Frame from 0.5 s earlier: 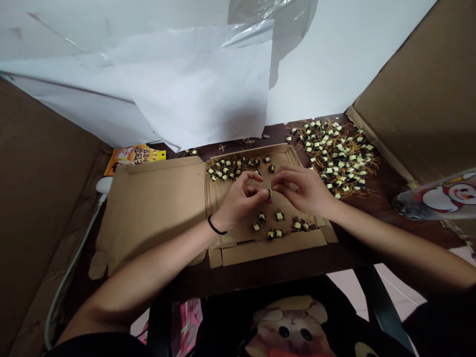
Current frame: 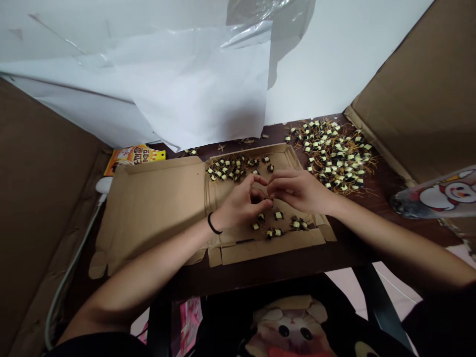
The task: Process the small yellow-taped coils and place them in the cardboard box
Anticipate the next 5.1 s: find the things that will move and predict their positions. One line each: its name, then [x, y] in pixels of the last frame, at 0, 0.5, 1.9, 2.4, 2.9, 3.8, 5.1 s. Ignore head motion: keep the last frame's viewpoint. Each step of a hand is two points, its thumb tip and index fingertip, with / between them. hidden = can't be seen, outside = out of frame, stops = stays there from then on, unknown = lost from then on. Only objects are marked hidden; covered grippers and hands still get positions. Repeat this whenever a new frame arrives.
small yellow-taped coil: [266, 196] hidden [265, 187] [262, 187] [263, 189] [265, 185] [264, 184]
left hand: [275, 204]/[266, 188] [270, 196]/[263, 187] [270, 187]/[259, 184] [264, 188]/[268, 180] [264, 190]/[269, 181] [267, 186]/[261, 183] [264, 183]/[262, 182]
right hand: [271, 191]/[270, 199] [269, 192]/[262, 194] [272, 182]/[274, 188] [291, 182]/[268, 187] [284, 197]/[264, 190] [267, 185]/[268, 187] [278, 178]/[271, 186]

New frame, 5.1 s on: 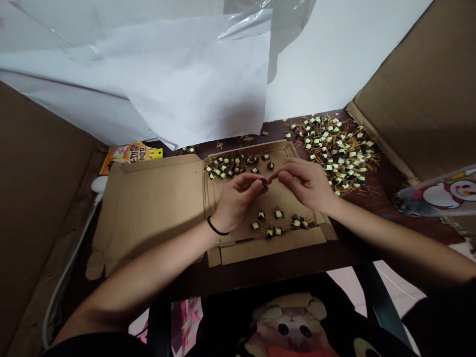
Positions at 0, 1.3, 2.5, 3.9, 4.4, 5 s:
left hand: [264, 182]/[262, 180] [269, 187]/[267, 183] [278, 201]/[274, 201] [267, 189]/[268, 191] [266, 183]/[263, 180] [260, 179]/[260, 175]
right hand: [278, 177]/[270, 184] [268, 185]/[273, 189] [271, 189]/[269, 196] [275, 194]/[264, 194] [265, 200]/[264, 178] [266, 185]/[264, 177]

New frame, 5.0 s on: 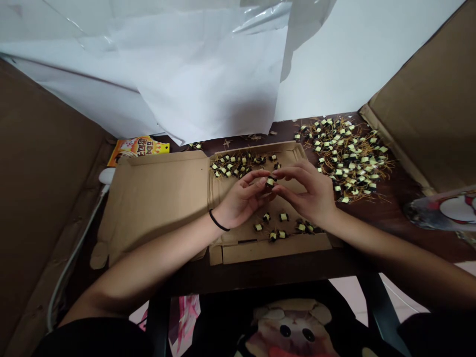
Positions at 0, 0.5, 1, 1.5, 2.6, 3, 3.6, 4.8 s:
left hand: [268, 180]/[267, 175] [273, 184]/[269, 179] [272, 184]/[263, 177] [269, 182]/[267, 177] [269, 178]/[265, 177] [269, 179]/[267, 179] [273, 185]/[269, 185] [267, 178]/[262, 179]
right hand: [273, 186]/[272, 178] [273, 188]/[271, 180] [270, 197]/[267, 205] [268, 192]/[270, 176] [269, 184]/[269, 180] [269, 181]/[275, 188] [272, 183]/[278, 188] [272, 198]/[266, 197]

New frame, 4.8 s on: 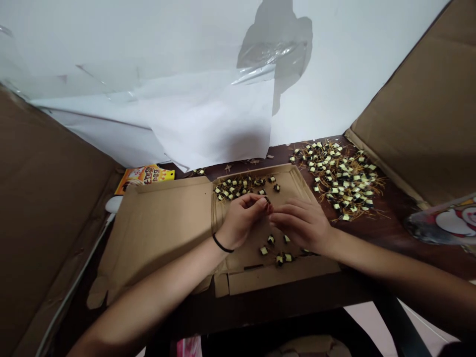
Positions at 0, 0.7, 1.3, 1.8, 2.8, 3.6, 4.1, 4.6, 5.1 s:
left hand: [270, 200]/[266, 201] [267, 201]/[267, 202] [272, 206]/[270, 206] [268, 202]/[266, 204] [269, 197]/[268, 194] [271, 200]/[270, 198] [275, 203]/[273, 199] [276, 205]/[276, 201] [278, 208]/[277, 207]
right hand: [276, 220]/[271, 219] [279, 208]/[265, 201] [280, 213]/[267, 208] [279, 213]/[264, 202] [275, 207]/[272, 197] [275, 200]/[274, 206] [277, 199]/[279, 205] [278, 199]/[278, 204] [281, 205]/[273, 209]

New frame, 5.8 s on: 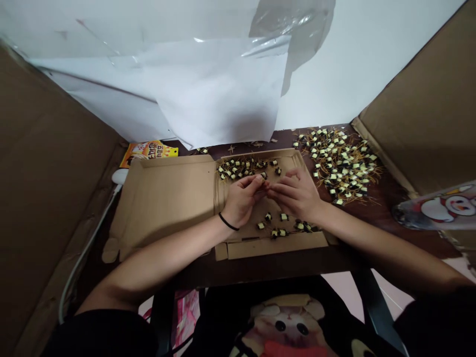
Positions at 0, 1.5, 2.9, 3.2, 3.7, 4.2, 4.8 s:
small yellow-taped coil: [266, 184] [281, 168] hidden hidden hidden hidden hidden
small yellow-taped coil: [284, 216] [284, 216] [286, 203] [277, 189] [274, 185] [273, 184] [277, 182]
left hand: [267, 177]/[265, 181] [258, 169]/[264, 170] [272, 175]/[275, 178] [276, 175]/[272, 181] [278, 178]/[272, 182] [277, 176]/[272, 182] [280, 183]/[271, 178]
right hand: [271, 195]/[268, 198] [282, 170]/[279, 167] [284, 211]/[280, 208] [278, 195]/[273, 192] [277, 186]/[272, 179] [274, 191]/[271, 177] [277, 184]/[274, 172]

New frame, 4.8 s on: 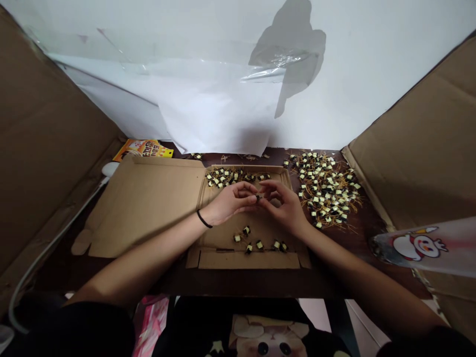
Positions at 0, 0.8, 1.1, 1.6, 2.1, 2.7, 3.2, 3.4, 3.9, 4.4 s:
left hand: [260, 199]/[255, 193] [265, 206]/[259, 191] [263, 208]/[262, 191] [262, 208]/[263, 191] [263, 209]/[264, 189] [263, 210]/[263, 189] [262, 207]/[261, 188] stops
right hand: [259, 199]/[258, 187] [262, 202]/[259, 204] [269, 194]/[268, 200] [268, 192]/[269, 196] [268, 190]/[269, 194] [267, 196]/[264, 199] [269, 194]/[267, 199] [269, 198]/[265, 201] [262, 201]/[260, 201] [266, 197]/[263, 200]

